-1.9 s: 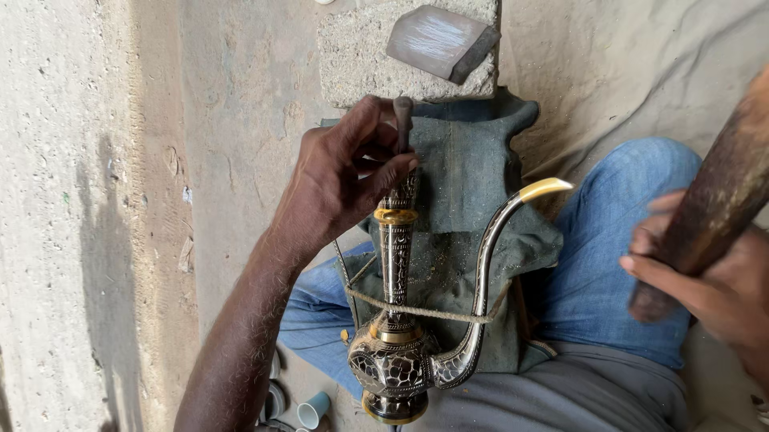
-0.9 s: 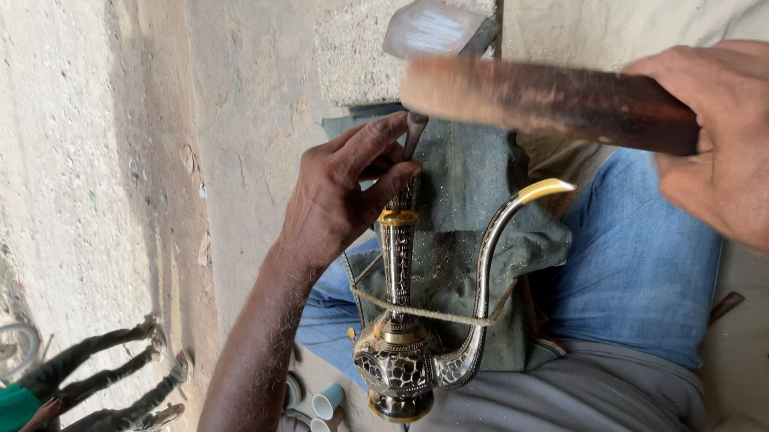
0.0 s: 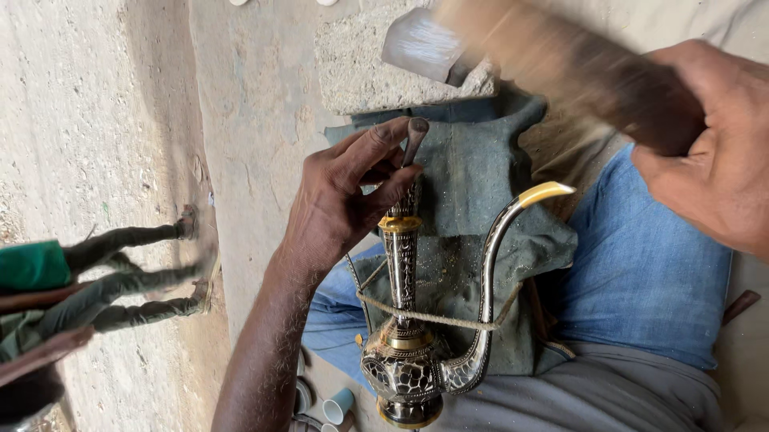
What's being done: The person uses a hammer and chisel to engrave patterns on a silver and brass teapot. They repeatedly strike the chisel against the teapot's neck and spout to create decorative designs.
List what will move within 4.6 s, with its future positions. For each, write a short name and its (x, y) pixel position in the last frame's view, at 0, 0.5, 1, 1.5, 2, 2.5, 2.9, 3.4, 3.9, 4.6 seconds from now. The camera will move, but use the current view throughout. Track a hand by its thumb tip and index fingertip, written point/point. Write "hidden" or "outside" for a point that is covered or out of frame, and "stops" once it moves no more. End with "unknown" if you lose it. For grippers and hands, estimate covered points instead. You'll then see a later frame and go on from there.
small steel chisel: (412, 146) (415, 147) (409, 147) (407, 144) (365, 162) (403, 162) stops
wooden mallet stick: (577, 70) (562, 104) (659, 65) (687, 86) (689, 124) (589, 103) (553, 106) (542, 115) (643, 77) (538, 93)
left hand: (415, 177)/(414, 119) (415, 178)/(414, 120) (413, 178)/(413, 126) (411, 172)/(406, 134) (384, 180)/(370, 164) (411, 189)/(407, 142) (412, 189)/(407, 140) (411, 187)/(409, 133) (413, 188)/(411, 136) (412, 182)/(405, 150)
right hand: (639, 135)/(633, 86) (649, 142)/(625, 104) (638, 128)/(637, 85) (599, 100)/(605, 39) (649, 171)/(661, 125) (671, 164)/(658, 124) (631, 142)/(616, 102) (627, 137)/(613, 96) (637, 147)/(624, 96) (626, 120)/(611, 62)

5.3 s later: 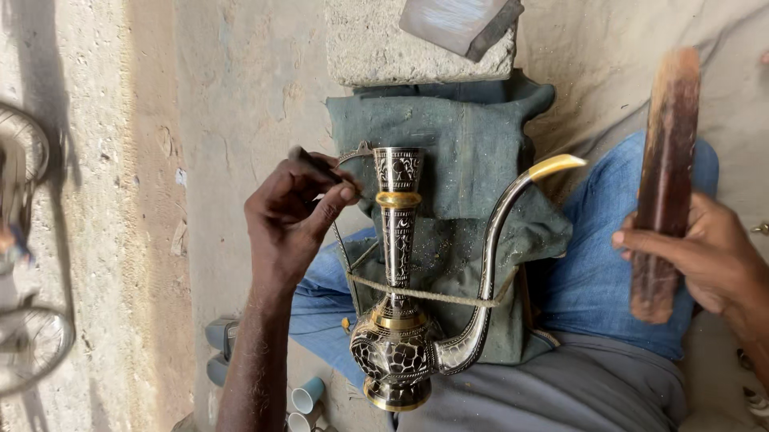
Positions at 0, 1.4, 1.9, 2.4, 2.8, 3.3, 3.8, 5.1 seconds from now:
small steel chisel: (324, 172) (454, 151) (456, 147) (457, 146) (457, 143) (451, 141) stops
wooden mallet stick: (666, 182) (613, 209) (606, 192) (629, 187) (647, 167) (608, 200) (675, 141) (616, 196)
left hand: (349, 190)/(338, 175) (438, 175)/(467, 122) (440, 169)/(470, 123) (438, 171)/(464, 120) (440, 167)/(464, 118) (439, 166)/(460, 110) stops
right hand: (623, 239)/(636, 213) (629, 317)/(638, 266) (619, 308)/(637, 260) (632, 307)/(644, 261) (634, 310)/(637, 252) (636, 301)/(648, 248) (664, 280)/(681, 211) (643, 300)/(660, 255)

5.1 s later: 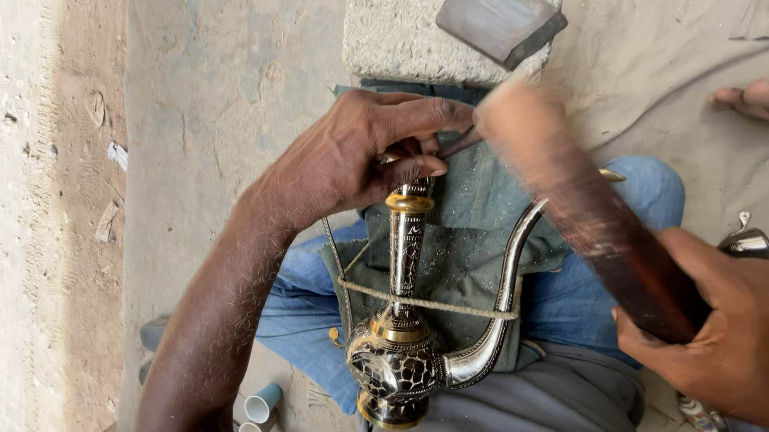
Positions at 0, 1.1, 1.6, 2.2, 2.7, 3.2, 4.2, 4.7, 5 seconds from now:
small steel chisel: (458, 143) (457, 136) (225, 137) (292, 234) (297, 259) (395, 224) (479, 234) (481, 230) (485, 231)
wooden mallet stick: (589, 214) (620, 198) (737, 228) (653, 236) (672, 226) (732, 223) (686, 216) (715, 194) (677, 219)
left hand: (445, 172)/(473, 112) (442, 168)/(463, 119) (247, 147)/(240, 138) (294, 237)/(290, 239) (295, 267)/(290, 261) (405, 252)/(402, 239) (460, 256)/(486, 211) (473, 252)/(489, 196) (472, 253)/(491, 210)
right hand: (607, 311)/(624, 270) (653, 303)/(666, 247) (675, 256)/(693, 222) (619, 253)/(624, 235) (639, 245)/(643, 229) (674, 259)/(692, 232) (730, 296)/(726, 242) (717, 294)/(718, 241) (717, 294)/(716, 241)

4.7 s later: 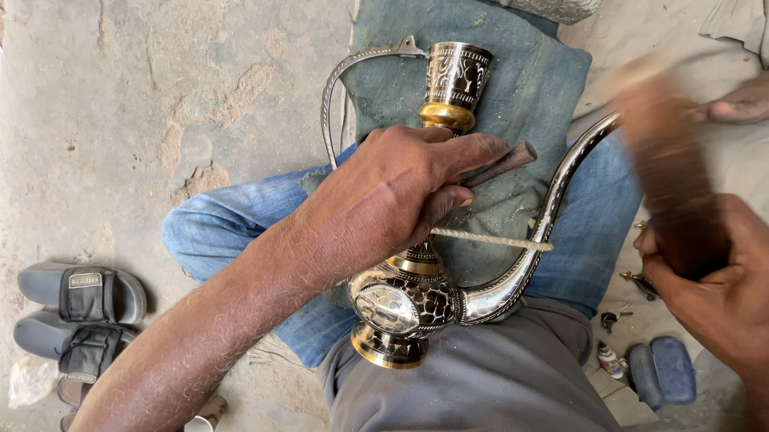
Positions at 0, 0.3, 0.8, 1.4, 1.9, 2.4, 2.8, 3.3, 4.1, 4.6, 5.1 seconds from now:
small steel chisel: (493, 170) (495, 172) (494, 172) (382, 195) (454, 156) (475, 163) (477, 161) (480, 164) (492, 181) (487, 179) (497, 180)
wooden mallet stick: (667, 170) (629, 192) (630, 195) (633, 198) (658, 197) outside outside (734, 71) (680, 164) (689, 171) (698, 210)
engraved silver and brass teapot: (423, 230) (423, 230) (423, 230) (430, 224) (442, 233) stops
left hand: (479, 194)/(509, 133) (476, 196)/(506, 150) (477, 200)/(518, 148) (392, 216)/(384, 177) (456, 192)/(454, 136) (475, 198)/(470, 129) (476, 201)/(474, 128) (477, 202)/(477, 137) (479, 212)/(496, 166) (475, 208)/(495, 156) (482, 207)/(517, 153)
right hand: (651, 258)/(663, 212) (650, 258)/(658, 212) (645, 261)/(656, 224) (533, 262)/(551, 250) (578, 250)/(596, 233) (698, 235)/(720, 198) (691, 138)/(715, 99) (704, 166)/(727, 131) (634, 271)/(649, 237) (617, 247)/(624, 213) (627, 252)/(636, 240)

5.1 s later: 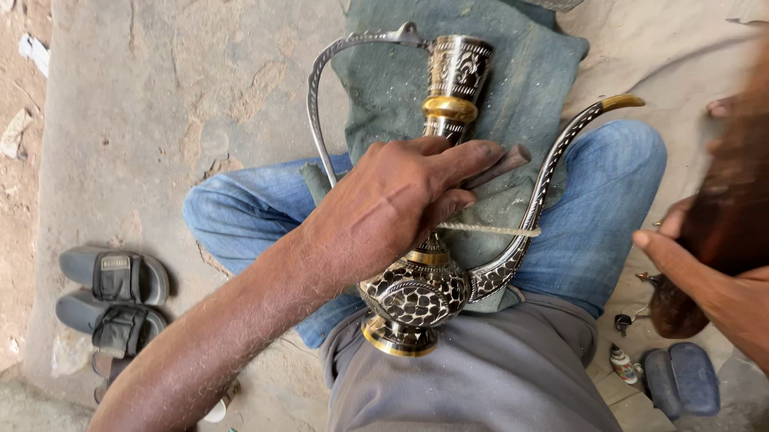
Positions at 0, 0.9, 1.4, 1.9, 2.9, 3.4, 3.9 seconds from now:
small steel chisel: (490, 172) (499, 178) (504, 185) (515, 189) (486, 159) (498, 166) (497, 167)
wooden mallet stick: (725, 210) (746, 211) (662, 216) (733, 220) outside outside outside
left hand: (474, 198)/(510, 144) (480, 202)/(516, 152) (488, 209)/(523, 158) (501, 219)/(545, 161) (483, 198)/(478, 158) (488, 203)/(499, 142) (494, 204)/(500, 142)
right hand: (644, 253)/(656, 241) (652, 267)/(672, 256) (677, 271)/(691, 260) outside outside (760, 117)/outside (717, 99)/(738, 76)

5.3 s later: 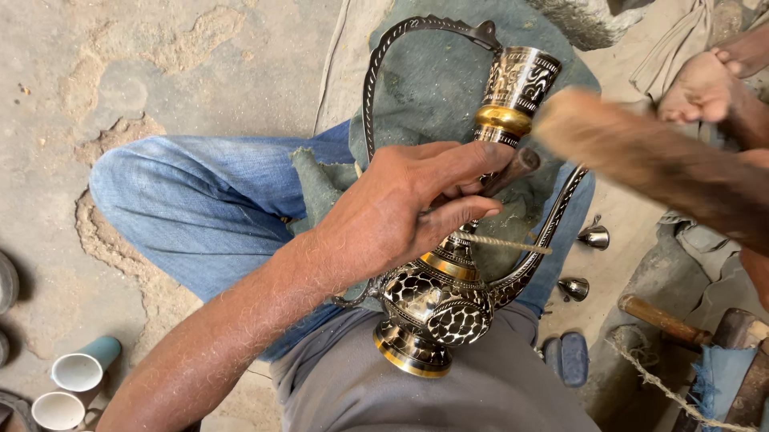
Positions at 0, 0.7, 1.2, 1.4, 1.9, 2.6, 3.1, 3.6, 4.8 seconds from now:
small steel chisel: (506, 176) (510, 184) (494, 133) (512, 122) (525, 136) (525, 142) (526, 135) (529, 133) (449, 57)
wooden mallet stick: (661, 166) (680, 182) (729, 192) (699, 302) (720, 95) (666, 160) (668, 153) (751, 52) (730, 237)
left hand: (496, 209)/(513, 148) (498, 215)/(517, 163) (491, 168)/(503, 107) (494, 167)/(519, 106) (508, 172)/(541, 109) (504, 176)/(540, 111) (513, 172)/(536, 108) (512, 170)/(534, 109) (467, 93)/(467, 34)
right hand: (620, 124)/(637, 106) (643, 164)/(660, 151) (668, 248)/(682, 246) (675, 245)/(691, 240) (663, 173)/(680, 150) (635, 99)/(634, 52) (634, 110)/(617, 54) (650, 85)/(629, 17) (682, 217)/(750, 147)

